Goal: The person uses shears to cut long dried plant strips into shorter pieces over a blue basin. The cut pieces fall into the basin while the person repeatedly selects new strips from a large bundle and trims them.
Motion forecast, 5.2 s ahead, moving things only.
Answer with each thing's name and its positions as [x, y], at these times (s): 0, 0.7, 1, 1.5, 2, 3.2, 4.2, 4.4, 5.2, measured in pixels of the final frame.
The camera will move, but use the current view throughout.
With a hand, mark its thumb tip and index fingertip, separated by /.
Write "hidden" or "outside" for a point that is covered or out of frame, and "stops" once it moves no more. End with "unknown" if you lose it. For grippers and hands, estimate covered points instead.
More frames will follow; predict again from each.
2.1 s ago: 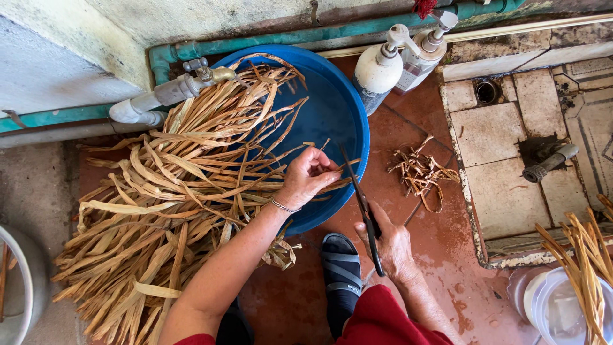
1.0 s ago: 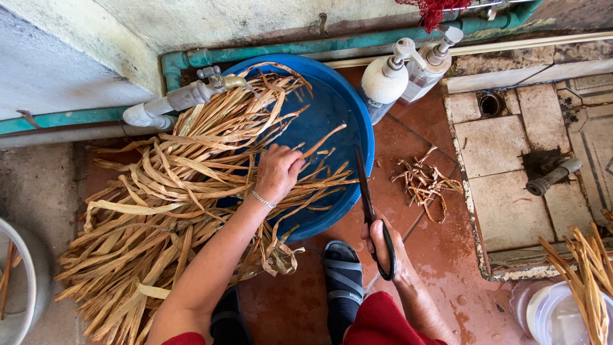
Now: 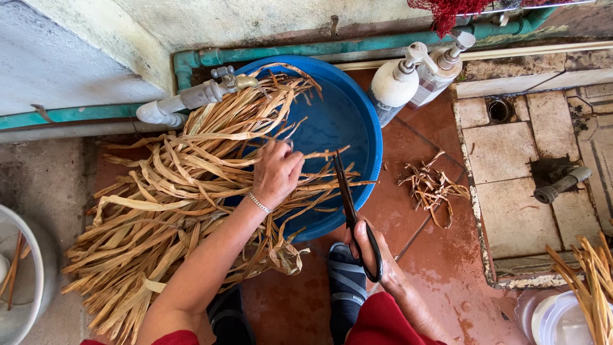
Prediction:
black shears: [351, 218] [359, 217] [343, 222] [342, 223] [335, 222] [334, 221] [347, 214] [326, 229] [331, 220]
dried plant strip: hidden hidden hidden hidden [275, 139] [296, 151] hidden hidden hidden
left hand: [305, 161]/[299, 160] [305, 196]/[299, 191] [272, 143]/[272, 140] [256, 126]/[255, 121] [269, 139]/[265, 144] [294, 150]/[286, 155] [294, 202]/[285, 209] [285, 177]/[282, 185] [295, 184]/[291, 184]
right hand: [361, 223]/[347, 211] [362, 219]/[350, 216] [350, 225]/[337, 226] [346, 228]/[334, 225] [339, 230]/[331, 216] [343, 213]/[323, 227] [352, 212]/[335, 213] [335, 217]/[317, 234] [335, 215]/[321, 223]

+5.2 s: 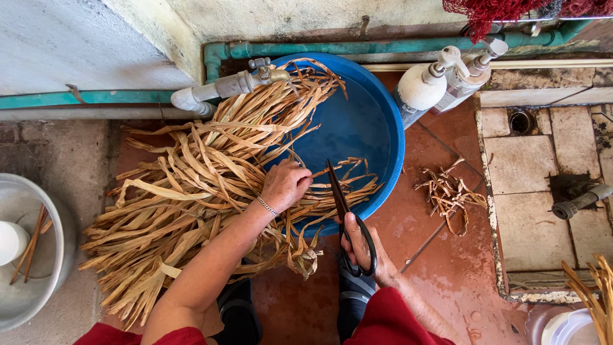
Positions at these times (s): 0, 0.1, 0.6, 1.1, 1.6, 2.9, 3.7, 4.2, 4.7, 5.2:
black shears: [346, 218] [346, 219] [349, 222] [346, 215] [339, 210] [349, 216] [361, 213] [337, 230] [368, 214] [373, 218]
dried plant strip: hidden hidden [300, 134] [309, 155] [300, 172] hidden hidden hidden hidden hidden
dried plant strip: hidden hidden hidden hidden hidden hidden hidden [285, 154] [306, 172] [318, 130]
left hand: [311, 181]/[307, 180] [312, 183]/[307, 184] [291, 146]/[288, 138] [309, 163]/[310, 167] [296, 177]/[304, 186] [301, 167]/[299, 157] [311, 207]/[305, 202] [285, 168]/[278, 174] [320, 196]/[320, 188] [320, 138]/[318, 134]
right hand: [351, 214]/[335, 221] [352, 214]/[337, 225] [359, 210]/[335, 224] [359, 213]/[334, 211] [348, 206]/[325, 205] [347, 227]/[349, 208] [370, 208]/[347, 213] [342, 217]/[325, 233] [379, 209]/[355, 210] [386, 232]/[363, 208]

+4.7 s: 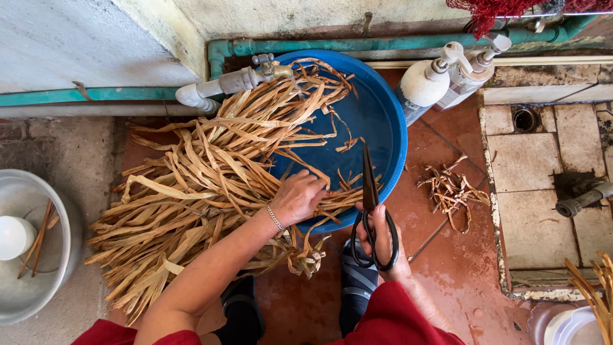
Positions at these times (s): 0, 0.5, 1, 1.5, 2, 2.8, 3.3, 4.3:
black shears: [371, 211] [375, 214] [361, 220] [359, 207] [377, 206] [382, 221] [369, 214] [372, 213]
dried plant strip: [308, 169] [321, 127] [324, 143] [330, 155] [326, 159] [335, 158] [338, 170] hidden
left hand: [322, 193]/[323, 185] [323, 134]/[320, 131] [316, 141]/[315, 143] [327, 155]/[322, 158] [326, 159]/[323, 165] [335, 165]/[334, 163] [334, 175]/[332, 174] [301, 161]/[298, 154]
right hand: [382, 206]/[357, 207] [388, 228]/[365, 204] [363, 233]/[360, 214] [361, 215]/[357, 203] [383, 208]/[366, 206] [389, 228]/[374, 210] [374, 217]/[359, 211] [379, 214]/[361, 212]

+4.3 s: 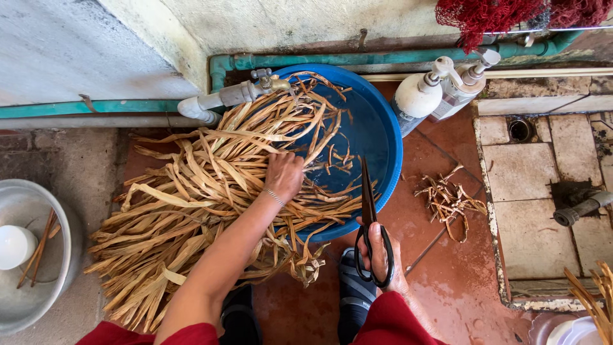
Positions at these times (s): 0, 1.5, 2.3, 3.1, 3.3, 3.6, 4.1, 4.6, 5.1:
black shears: [370, 222] [364, 215] [364, 220] [366, 220] [370, 217] [368, 214] [367, 213] [383, 211] [386, 217]
small bunch of dried plant strips: [305, 159] [288, 159] [293, 161] [294, 163] [293, 166] [298, 174] [307, 172] hidden hidden
left hand: [300, 171]/[297, 164] [291, 168]/[295, 170] [300, 171]/[303, 172] [301, 174]/[302, 175] [299, 175]/[303, 177] [302, 184]/[305, 185] [305, 180]/[314, 172] [316, 210]/[320, 206] [348, 139]/[327, 145]
right hand: [376, 223]/[359, 221] [377, 223]/[356, 203] [368, 222]/[354, 218] [365, 226]/[357, 217] [375, 228]/[365, 206] [368, 224]/[368, 204] [367, 218]/[358, 214] [391, 215]/[377, 205] [396, 221]/[378, 212]

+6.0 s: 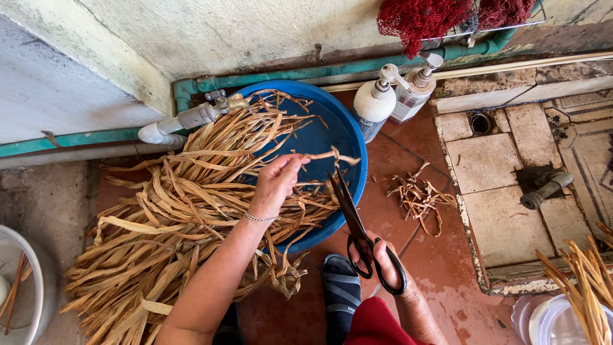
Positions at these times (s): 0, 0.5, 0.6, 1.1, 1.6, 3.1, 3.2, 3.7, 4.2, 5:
black shears: [358, 232] [347, 222] [347, 221] [350, 221] [359, 218] [327, 222] [326, 227] [321, 229] [313, 227] [316, 231]
twisted dried plant strip: [318, 156] [327, 177] [328, 178] [330, 182] hidden hidden hidden hidden hidden hidden
left hand: [297, 162]/[307, 162] [309, 182]/[316, 183] [312, 184]/[313, 186] [324, 192]/[322, 188] [312, 217]/[306, 204] [290, 200]/[286, 201] [289, 202]/[285, 204] [236, 173]/[236, 173] [278, 186]/[273, 186] [244, 165]/[243, 163]
right hand: [384, 245]/[350, 230] [356, 231]/[338, 214] [356, 230]/[340, 212] [352, 225]/[342, 222] [366, 221]/[349, 218] [328, 221]/[320, 228] [324, 225]/[323, 237] [320, 232]/[325, 240] [312, 232]/[309, 232] [312, 235]/[318, 240]

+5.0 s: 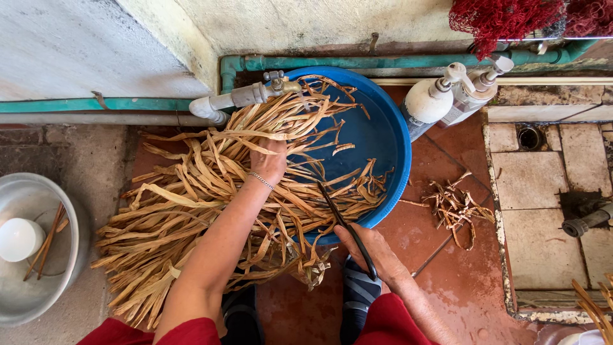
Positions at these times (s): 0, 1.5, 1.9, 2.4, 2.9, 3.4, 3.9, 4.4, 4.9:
black shears: [344, 226] [334, 214] [339, 220] [330, 218] [331, 225] [339, 222] [354, 226] [346, 222] [351, 225]
left hand: [276, 150]/[276, 147] [294, 174]/[291, 171] [287, 166]/[284, 159] [292, 174]/[287, 172] [300, 179]/[298, 176] [300, 186]/[298, 185] [306, 162]/[301, 161] [308, 173]/[305, 172] [312, 194]/[301, 196]
right hand: [340, 229]/[343, 235] [334, 216]/[331, 229] [342, 219]/[339, 238] [332, 221]/[329, 227] [335, 227]/[323, 229] [347, 218]/[327, 226] [370, 213]/[338, 227] [355, 216]/[334, 216] [361, 213]/[335, 226]

